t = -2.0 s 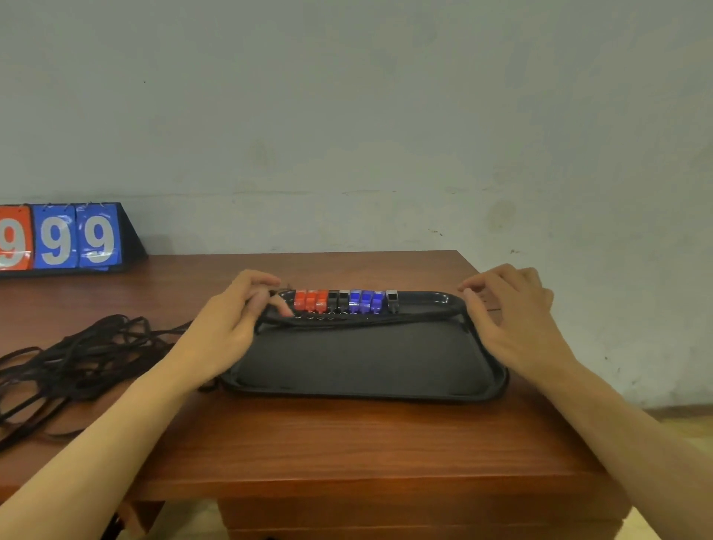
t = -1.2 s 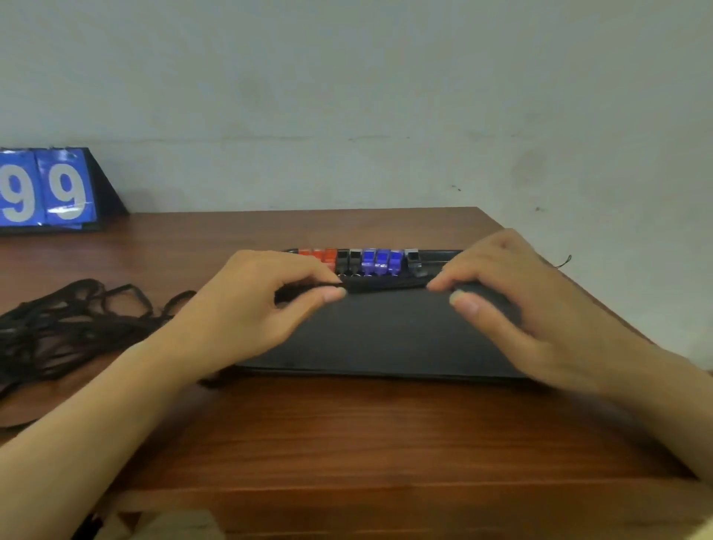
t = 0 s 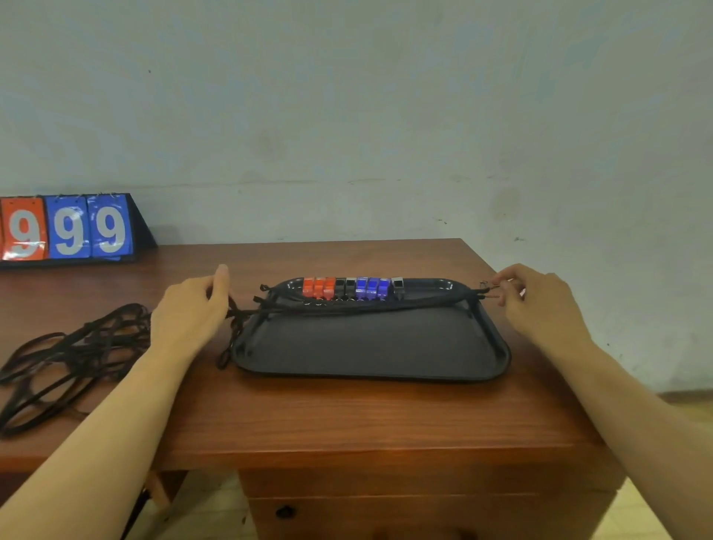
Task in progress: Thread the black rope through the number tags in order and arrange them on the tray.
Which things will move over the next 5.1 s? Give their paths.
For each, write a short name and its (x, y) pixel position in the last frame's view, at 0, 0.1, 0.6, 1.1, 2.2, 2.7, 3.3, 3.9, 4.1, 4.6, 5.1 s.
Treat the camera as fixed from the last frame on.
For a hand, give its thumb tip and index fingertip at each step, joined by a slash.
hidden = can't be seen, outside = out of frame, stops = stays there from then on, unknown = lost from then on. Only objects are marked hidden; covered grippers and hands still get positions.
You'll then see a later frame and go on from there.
black lanyard rope: (356, 308) (357, 308) (361, 312) (361, 305) (367, 313) (359, 305) (361, 307) (376, 341) (376, 341) (377, 342) (371, 307)
left hand: (225, 266)/(227, 310) (216, 275)/(213, 318) (215, 283)/(219, 309) (231, 268)/(227, 303) (251, 295)/(248, 303) (230, 275)/(219, 311) (226, 274)/(224, 310) (243, 291)/(241, 294) (274, 306)/(269, 304) (277, 314)/(272, 317) (258, 292)/(250, 296)
right hand: (506, 282)/(493, 283) (509, 285)/(493, 286) (509, 295)/(497, 295) (510, 292)/(501, 294) (505, 294)/(499, 297) (502, 297)/(494, 300) (507, 295)/(493, 303) (499, 298)/(493, 303) (500, 297)/(492, 301) (502, 292)/(491, 298) (501, 291)/(502, 291)

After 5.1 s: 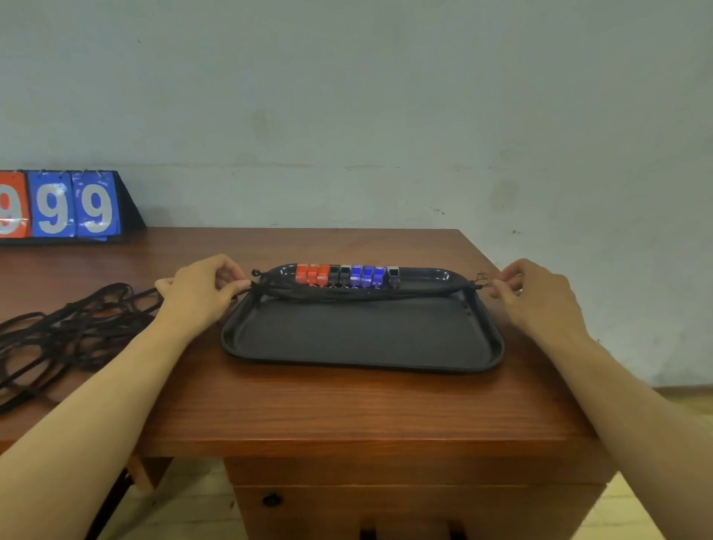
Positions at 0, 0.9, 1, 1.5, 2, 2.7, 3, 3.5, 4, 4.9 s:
black lanyard rope: hidden (92, 310) (88, 313) (213, 337) (371, 294) (368, 294) (362, 299) hidden hidden hidden
black lanyard rope: hidden hidden hidden hidden hidden hidden hidden hidden (141, 308) (206, 291)
left hand: (249, 277)/(240, 280) (199, 311)/(197, 314) (220, 285)/(219, 288) (402, 342)/(406, 336) (237, 291)/(248, 295) (251, 277)/(241, 280) (170, 280)/(174, 284) (101, 319)/(101, 315) (153, 327)/(144, 323) (179, 248)/(195, 246)
right hand: (499, 282)/(500, 282) (434, 330)/(426, 323) (428, 329)/(423, 314) (420, 344)/(412, 345) (497, 283)/(493, 292) (481, 288)/(478, 276) (480, 289)/(470, 282) (390, 340)/(374, 331) (387, 343)/(373, 332) (391, 340)/(379, 325)

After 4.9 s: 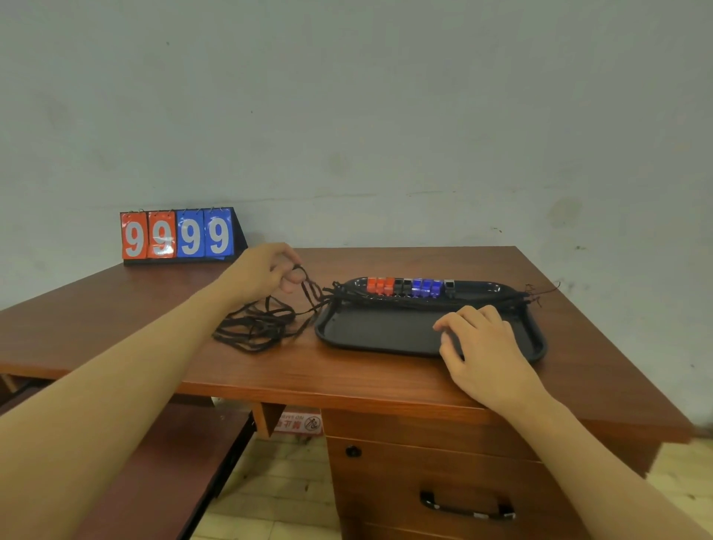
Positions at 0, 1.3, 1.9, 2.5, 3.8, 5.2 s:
black lanyard rope: (306, 295) (269, 317) (316, 315) (327, 322) (402, 311) (421, 325)
left hand: (290, 264)/(300, 263) (268, 278)/(265, 272) (448, 303)/(448, 294) (453, 316)/(451, 299) (311, 308)/(312, 323) (321, 313)/(319, 312)
right hand: (444, 335)/(434, 324) (444, 336)/(434, 322) (431, 331)/(438, 324) (447, 324)/(442, 314) (550, 299)/(551, 301) (549, 301)/(545, 302)

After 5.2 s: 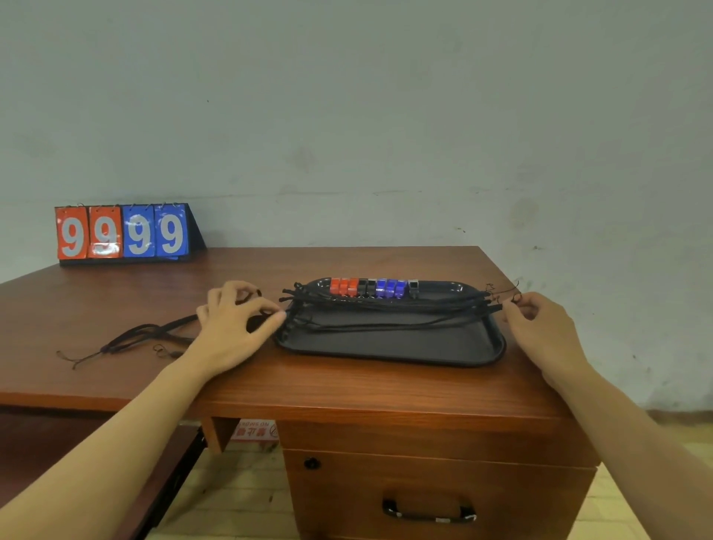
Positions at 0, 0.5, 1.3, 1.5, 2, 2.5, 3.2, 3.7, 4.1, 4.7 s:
black lanyard rope: (384, 326) (381, 309) (389, 321) (401, 321) (392, 303) (377, 311) hidden hidden hidden hidden
black lanyard rope: hidden hidden hidden hidden hidden (228, 342) (219, 337) (216, 335) (244, 321) (276, 331)
left hand: (279, 317)/(278, 315) (249, 296)/(247, 310) (306, 306)/(319, 297) (337, 316)/(333, 316) (305, 291)/(303, 287) (270, 278)/(273, 278) (228, 314)/(237, 297) (182, 355)/(180, 352) (268, 276)/(262, 267) (433, 323)/(435, 315)
right hand: (508, 301)/(504, 302) (511, 300)/(508, 300) (503, 304)/(498, 301) (508, 299)/(496, 299) (489, 293)/(486, 292) (484, 306)/(466, 301) (430, 335)/(417, 331) (430, 338)/(417, 333) (429, 334)/(419, 325) (423, 338)/(421, 333)

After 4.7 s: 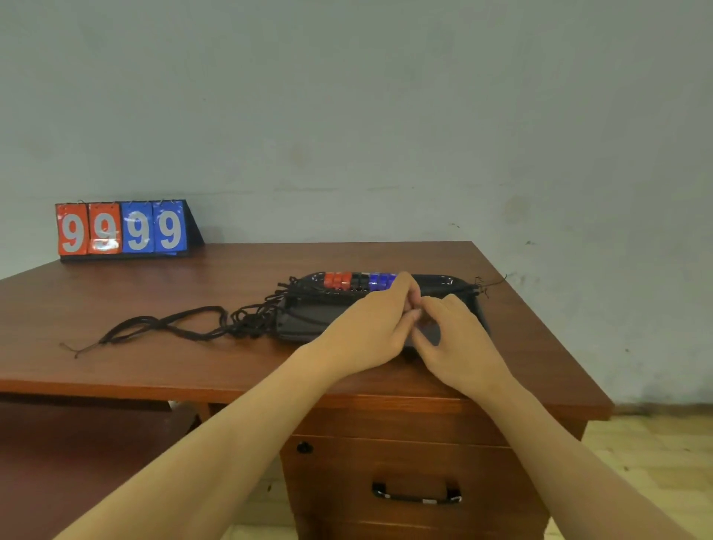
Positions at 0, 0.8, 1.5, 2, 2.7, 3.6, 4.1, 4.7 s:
black lanyard rope: (267, 321) (370, 299) (385, 308) (394, 323) (401, 319) (375, 301) (365, 303) hidden
left hand: (419, 313)/(420, 305) (308, 293)/(308, 304) (266, 292)/(265, 307) (227, 295)/(225, 302) (319, 311)/(313, 314) (276, 286)/(276, 285) (219, 310)/(229, 299) (97, 351)/(95, 344)
right hand: (409, 327)/(407, 323) (471, 283)/(456, 285) (505, 288)/(494, 298) (502, 296)/(496, 291) (507, 292)/(494, 292) (471, 289)/(474, 288) (446, 310)/(444, 296) (361, 337)/(351, 334)

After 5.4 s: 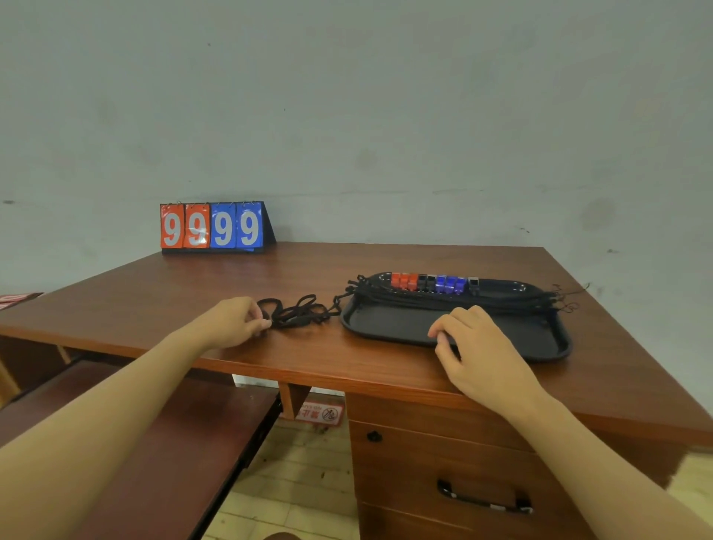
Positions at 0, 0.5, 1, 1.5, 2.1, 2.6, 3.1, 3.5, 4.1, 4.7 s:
black lanyard rope: (287, 313) (295, 311) (306, 308) (333, 309) (432, 297) (451, 299) (450, 302) (439, 303) hidden hidden
black lanyard rope: hidden hidden (246, 320) (246, 320) (246, 320) (246, 320) (246, 320) (246, 320) (293, 323) (319, 362)
left hand: (267, 322)/(261, 320) (267, 322)/(260, 311) (303, 277)/(313, 275) (428, 302)/(430, 301) (379, 287)/(380, 280) (346, 284)/(349, 288) (347, 290)/(356, 280) (286, 303)/(290, 292) (236, 342)/(241, 337) (382, 321)/(386, 317)
right hand: (439, 337)/(430, 336) (441, 336)/(432, 335) (441, 331)/(433, 326) (433, 330)/(435, 315) (500, 297)/(496, 308) (564, 307)/(559, 306) (550, 302)/(546, 296) (530, 314)/(512, 312) (462, 328)/(444, 329) (394, 332)/(394, 294)

